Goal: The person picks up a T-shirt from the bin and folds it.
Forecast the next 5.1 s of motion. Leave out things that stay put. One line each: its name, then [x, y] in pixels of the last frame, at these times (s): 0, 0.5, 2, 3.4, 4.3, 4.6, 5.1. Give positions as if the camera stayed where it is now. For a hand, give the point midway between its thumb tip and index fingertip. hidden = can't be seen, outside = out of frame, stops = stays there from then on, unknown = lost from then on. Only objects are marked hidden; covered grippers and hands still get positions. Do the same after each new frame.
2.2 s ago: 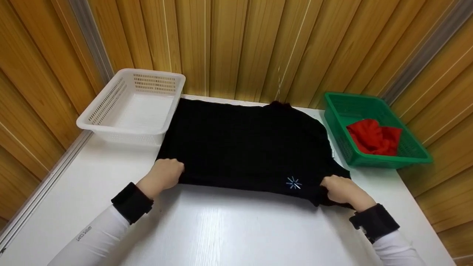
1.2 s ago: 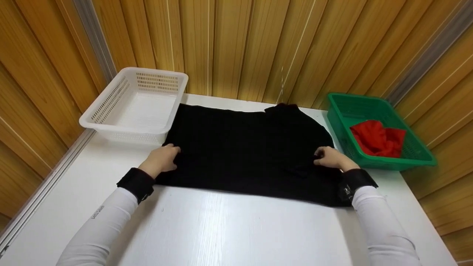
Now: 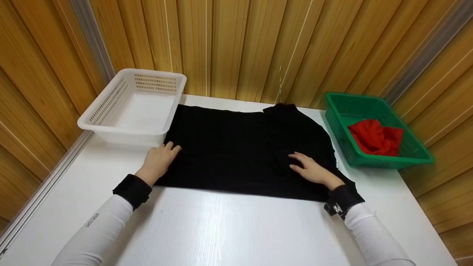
black T-shirt: [249, 152] [250, 153] [247, 160] [247, 162] [248, 162] [249, 163] [251, 178]
left hand: [176, 157] [192, 170] [186, 181] unknown
right hand: [294, 162] [300, 176] [319, 180] [321, 182] [306, 171] [308, 172] [314, 188]

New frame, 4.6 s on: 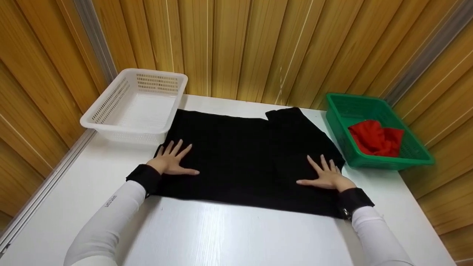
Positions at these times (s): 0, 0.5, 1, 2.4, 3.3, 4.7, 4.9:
black T-shirt: [249, 163] [250, 177] [251, 179] [255, 181] [253, 185] [249, 182] [249, 181]
left hand: [198, 161] [194, 177] [200, 148] [208, 132] [205, 146] [181, 161] [174, 165]
right hand: [307, 172] [314, 188] [309, 152] [295, 143] [302, 157] [315, 183] [317, 192]

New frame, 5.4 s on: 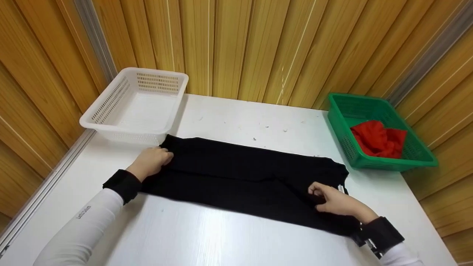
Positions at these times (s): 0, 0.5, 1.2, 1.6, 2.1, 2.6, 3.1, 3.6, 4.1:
black T-shirt: [250, 182] [249, 182] [250, 182] [251, 181] [254, 185] [255, 185] [254, 180] [248, 150] [248, 147]
left hand: [165, 165] [165, 167] [171, 170] [190, 164] stops

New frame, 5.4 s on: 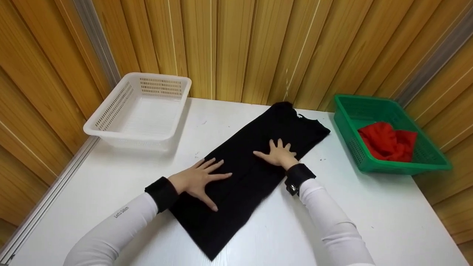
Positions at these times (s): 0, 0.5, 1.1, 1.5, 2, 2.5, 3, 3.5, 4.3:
black T-shirt: hidden [251, 172] [255, 171] [260, 169] [260, 171] [260, 172] [259, 171] stops

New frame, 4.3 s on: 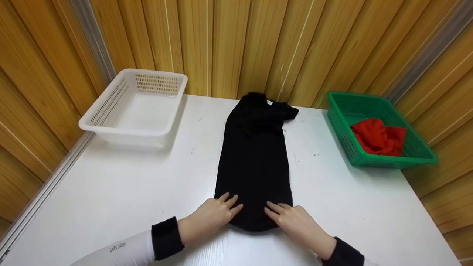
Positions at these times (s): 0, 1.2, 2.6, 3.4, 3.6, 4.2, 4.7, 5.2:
black T-shirt: [255, 163] [258, 161] [256, 148] [256, 149] [257, 149] [257, 149] [257, 149] [251, 151]
left hand: [239, 212] [243, 185] [240, 154] [238, 176] [237, 181] [235, 184] [232, 177] [226, 181]
right hand: [275, 215] [295, 194] [278, 157] [278, 181] [278, 184] [281, 191] [286, 186] [286, 189]

